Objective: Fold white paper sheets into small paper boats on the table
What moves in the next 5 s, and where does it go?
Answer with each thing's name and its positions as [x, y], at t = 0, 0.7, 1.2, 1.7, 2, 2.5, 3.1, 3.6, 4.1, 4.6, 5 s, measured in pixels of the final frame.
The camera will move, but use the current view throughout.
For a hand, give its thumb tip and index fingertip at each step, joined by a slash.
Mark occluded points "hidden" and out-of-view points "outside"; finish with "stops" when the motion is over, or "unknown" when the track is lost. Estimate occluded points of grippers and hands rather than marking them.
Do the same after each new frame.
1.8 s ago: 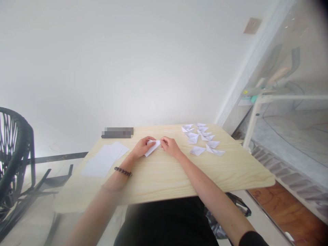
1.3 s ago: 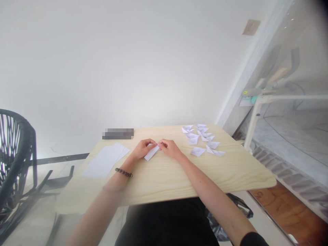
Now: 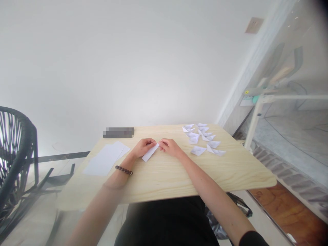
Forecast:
folded white paper: [150, 152] [151, 151] [156, 140] [157, 139] [158, 138] [156, 138] [154, 144] [154, 146] [155, 142] [157, 141] [158, 140]
left hand: [156, 143]/[156, 146] [157, 143]/[157, 144] [154, 140]/[153, 136] [154, 139]/[155, 135] [152, 139]/[155, 137] [152, 139]/[155, 137] [154, 139]/[155, 139] [155, 141]/[155, 142] [156, 142]/[155, 139] [154, 140]/[155, 140] [156, 142]/[156, 142]
right hand: [160, 144]/[161, 149] [161, 142]/[161, 146] [167, 136]/[165, 139] [165, 137]/[164, 140] [167, 136]/[166, 137] [164, 138]/[163, 139] [164, 138]/[162, 139] [163, 141]/[162, 140] stops

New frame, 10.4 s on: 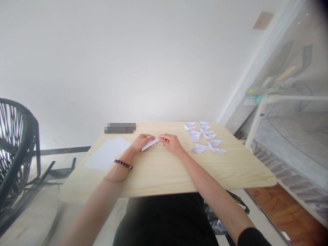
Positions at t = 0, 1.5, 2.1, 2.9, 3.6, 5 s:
folded white paper: [151, 143] [152, 147] [152, 147] [152, 148] [154, 144] [159, 136]
right hand: [161, 140]/[157, 139] [161, 142]/[161, 146] [161, 142]/[162, 147] [160, 142]/[161, 147] [161, 140]/[162, 145] [166, 134]/[166, 140]

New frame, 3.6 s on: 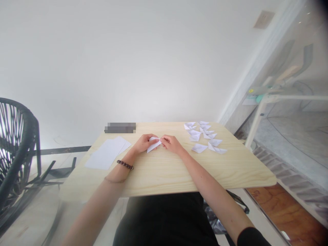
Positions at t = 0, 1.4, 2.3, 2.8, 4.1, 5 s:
folded white paper: [154, 143] [159, 135] stops
right hand: [162, 140]/[162, 144] [166, 134]/[166, 140] [166, 134]/[164, 138] [163, 137]/[162, 141] [165, 135]/[164, 141] [162, 139]/[162, 141]

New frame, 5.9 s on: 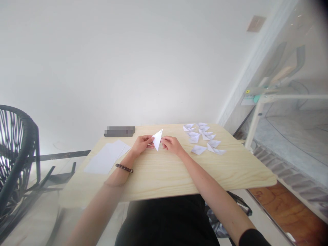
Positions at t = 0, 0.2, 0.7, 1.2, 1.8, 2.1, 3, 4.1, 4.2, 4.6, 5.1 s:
left hand: [154, 139]/[156, 139] [154, 138]/[156, 139] [154, 138]/[156, 139] [154, 139]/[156, 140] [155, 140]/[157, 140] [156, 142]/[159, 142] [157, 137]/[161, 144] [155, 139]/[157, 139] [155, 139]/[157, 139] [154, 139]/[156, 137] [153, 137]/[154, 137]

